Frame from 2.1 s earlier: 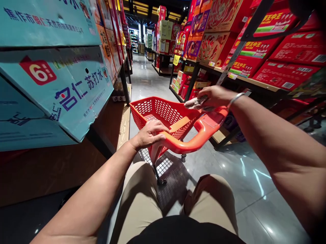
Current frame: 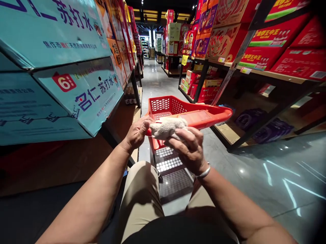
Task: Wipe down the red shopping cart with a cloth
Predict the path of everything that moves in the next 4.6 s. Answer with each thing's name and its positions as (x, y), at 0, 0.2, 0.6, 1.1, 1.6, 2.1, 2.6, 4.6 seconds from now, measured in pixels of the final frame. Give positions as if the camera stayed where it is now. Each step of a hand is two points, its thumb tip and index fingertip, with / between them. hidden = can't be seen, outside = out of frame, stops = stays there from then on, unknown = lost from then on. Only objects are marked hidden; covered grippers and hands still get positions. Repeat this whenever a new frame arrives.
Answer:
red shopping cart: (176, 122) (174, 123) (171, 122) (171, 123) (167, 120) (168, 120) (168, 117) (166, 117)
off-white cloth: (168, 127) (210, 118) (180, 123) (218, 112) (158, 121) (213, 111) (204, 112) (209, 112)
left hand: (150, 123)/(157, 129) (148, 123)/(154, 129) (147, 121)/(151, 126) (141, 118)/(147, 113) (141, 117)/(148, 111) (137, 115)/(142, 111) (177, 126)/(175, 109) (164, 120)/(164, 106)
right hand: (175, 145)/(168, 143) (208, 131)/(208, 124) (185, 134)/(180, 128) (220, 121)/(219, 113) (160, 133)/(154, 126) (214, 121)/(212, 111) (207, 123)/(206, 114) (206, 116)/(207, 109)

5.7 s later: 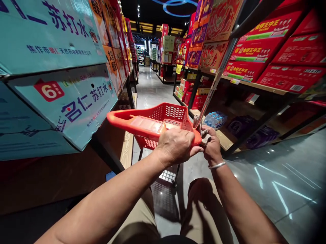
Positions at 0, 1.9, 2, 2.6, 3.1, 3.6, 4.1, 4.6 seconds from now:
red shopping cart: (162, 127) (169, 126) (169, 127) (172, 125) (173, 126) (173, 126) stops
off-white cloth: hidden (209, 75) (196, 99) outside hidden hidden (210, 16) (184, 124)
left hand: (201, 149)/(188, 140) (184, 138)/(176, 136) (183, 136)/(181, 131) (183, 134)/(181, 128) (183, 133)/(180, 129) (182, 134)/(180, 128) (180, 134)/(181, 124) (169, 129)/(167, 127)

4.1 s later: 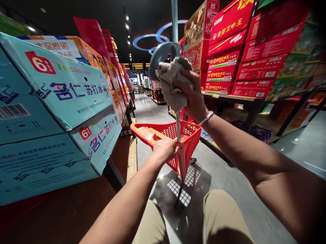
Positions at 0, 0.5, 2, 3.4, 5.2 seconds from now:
off-white cloth: (174, 81) (180, 139) (172, 172) hidden (171, 144)
left hand: (177, 147)/(176, 139) (168, 145)/(167, 144) (163, 143)/(156, 143) (161, 143)/(155, 141) (158, 144)/(154, 136)
right hand: (175, 94)/(173, 84) (182, 146)/(178, 140) (175, 176)/(172, 173) unknown

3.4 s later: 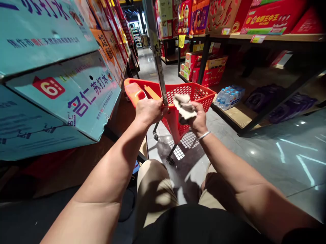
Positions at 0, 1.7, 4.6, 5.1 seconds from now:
off-white cloth: hidden (180, 110) (171, 135) (209, 126)
left hand: (167, 108)/(159, 106) (162, 110)/(157, 100) (166, 115)/(166, 114) (166, 123)/(167, 109)

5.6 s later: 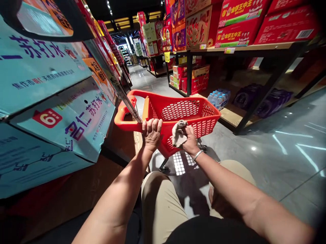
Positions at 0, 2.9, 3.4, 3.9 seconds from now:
left hand: (163, 134)/(161, 120) (160, 126)/(157, 129) (164, 124)/(159, 127) (174, 126)/(168, 128)

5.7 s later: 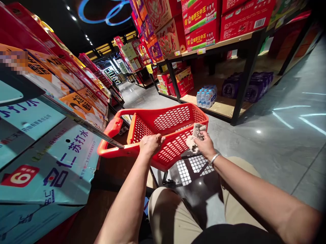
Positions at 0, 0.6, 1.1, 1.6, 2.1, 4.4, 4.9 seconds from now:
red shopping cart: (163, 132) (164, 133) (164, 131) (159, 130) (158, 131) (156, 134) (156, 135)
off-white cloth: hidden (197, 129) (194, 133) (185, 145) (193, 129) (200, 144) (198, 155)
left hand: (164, 138)/(159, 141) (165, 140)/(159, 142) (160, 136)/(159, 133) (176, 148)/(172, 128) (180, 148)/(177, 144) (180, 148)/(177, 146) (180, 149)/(177, 147)

